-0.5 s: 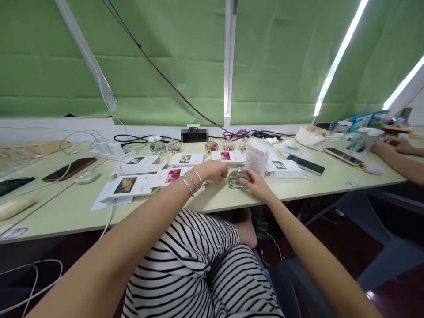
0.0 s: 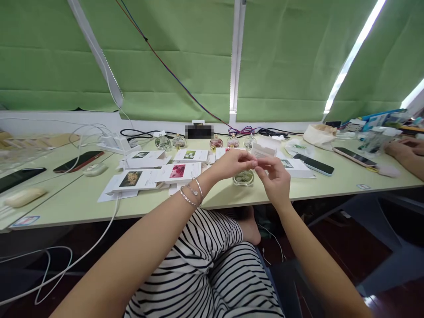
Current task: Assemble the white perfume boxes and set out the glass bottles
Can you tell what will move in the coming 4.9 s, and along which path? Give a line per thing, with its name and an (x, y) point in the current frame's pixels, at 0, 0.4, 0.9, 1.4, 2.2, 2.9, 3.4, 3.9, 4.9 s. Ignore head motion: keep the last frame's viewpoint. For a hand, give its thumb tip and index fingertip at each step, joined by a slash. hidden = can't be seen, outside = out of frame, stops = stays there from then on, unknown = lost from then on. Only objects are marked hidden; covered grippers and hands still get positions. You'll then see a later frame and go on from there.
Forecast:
left hand: (260, 165)/(258, 166) (252, 167)/(250, 158) (244, 184)/(250, 176) (243, 184)/(252, 174) (243, 184)/(249, 177) stops
right hand: (258, 168)/(260, 159) (258, 164)/(257, 159) (249, 170)/(246, 167) stops

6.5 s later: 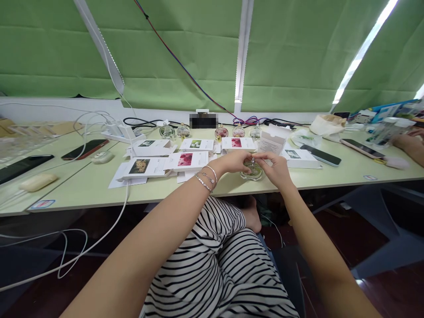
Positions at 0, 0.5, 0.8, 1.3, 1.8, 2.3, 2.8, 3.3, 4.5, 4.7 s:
left hand: (249, 173)/(251, 168) (250, 173)/(255, 166) (250, 173)/(255, 166) (244, 170)/(249, 159) (228, 167)/(234, 156) (228, 168)/(234, 157) stops

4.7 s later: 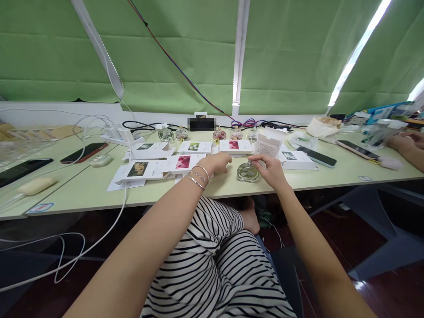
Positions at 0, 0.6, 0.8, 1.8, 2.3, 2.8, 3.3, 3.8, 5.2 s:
left hand: (226, 172)/(231, 162) (226, 172)/(231, 162) (226, 172)/(231, 162) (225, 172)/(230, 162) (230, 172)/(235, 160) (250, 173)/(249, 169) (250, 173)/(249, 169) (249, 173)/(247, 169) (249, 173)/(244, 170)

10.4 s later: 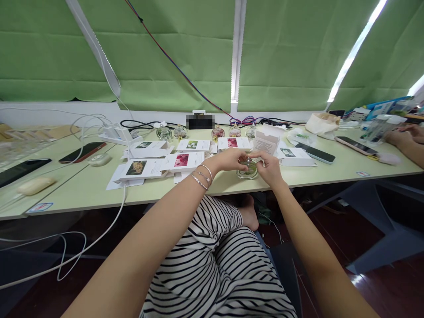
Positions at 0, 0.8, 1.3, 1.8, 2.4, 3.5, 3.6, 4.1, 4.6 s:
left hand: (248, 170)/(244, 167) (248, 170)/(245, 167) (248, 170)/(245, 167) (246, 169)/(246, 165) (225, 160)/(231, 156) (239, 175)/(251, 151) (238, 172)/(250, 151) (237, 170)/(247, 152) (238, 170)/(248, 153)
right hand: (260, 163)/(247, 157) (251, 159)/(248, 158) (252, 160)/(248, 158) (250, 158)/(247, 152) (258, 162)/(255, 150) (249, 174)/(251, 170) (247, 173)/(252, 171) stops

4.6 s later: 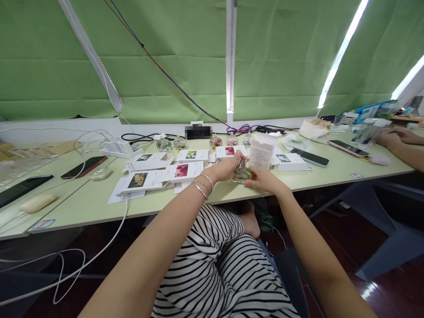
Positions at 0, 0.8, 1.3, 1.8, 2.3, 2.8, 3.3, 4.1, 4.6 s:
round clear glass perfume bottle with green contents: (242, 173) (250, 174) (244, 145) (247, 154) hidden hidden hidden hidden hidden
white perfume box with printed text: (261, 155) (260, 153) (248, 158) (245, 167) (242, 165) (241, 166) stops
left hand: (236, 178)/(245, 161) (242, 178)/(254, 163) (239, 152)/(235, 136) (239, 157)/(244, 146) (235, 151)/(239, 152) (236, 154)/(239, 145) (239, 156)/(241, 154) (238, 155)/(242, 156) (232, 153)/(242, 154)
right hand: (245, 183)/(250, 179) (265, 157)/(275, 148) (260, 165)/(258, 154) (251, 169)/(251, 159) (247, 170)/(247, 158) (247, 170)/(253, 152) (247, 174)/(252, 153) (246, 173)/(259, 150) (247, 171)/(249, 157)

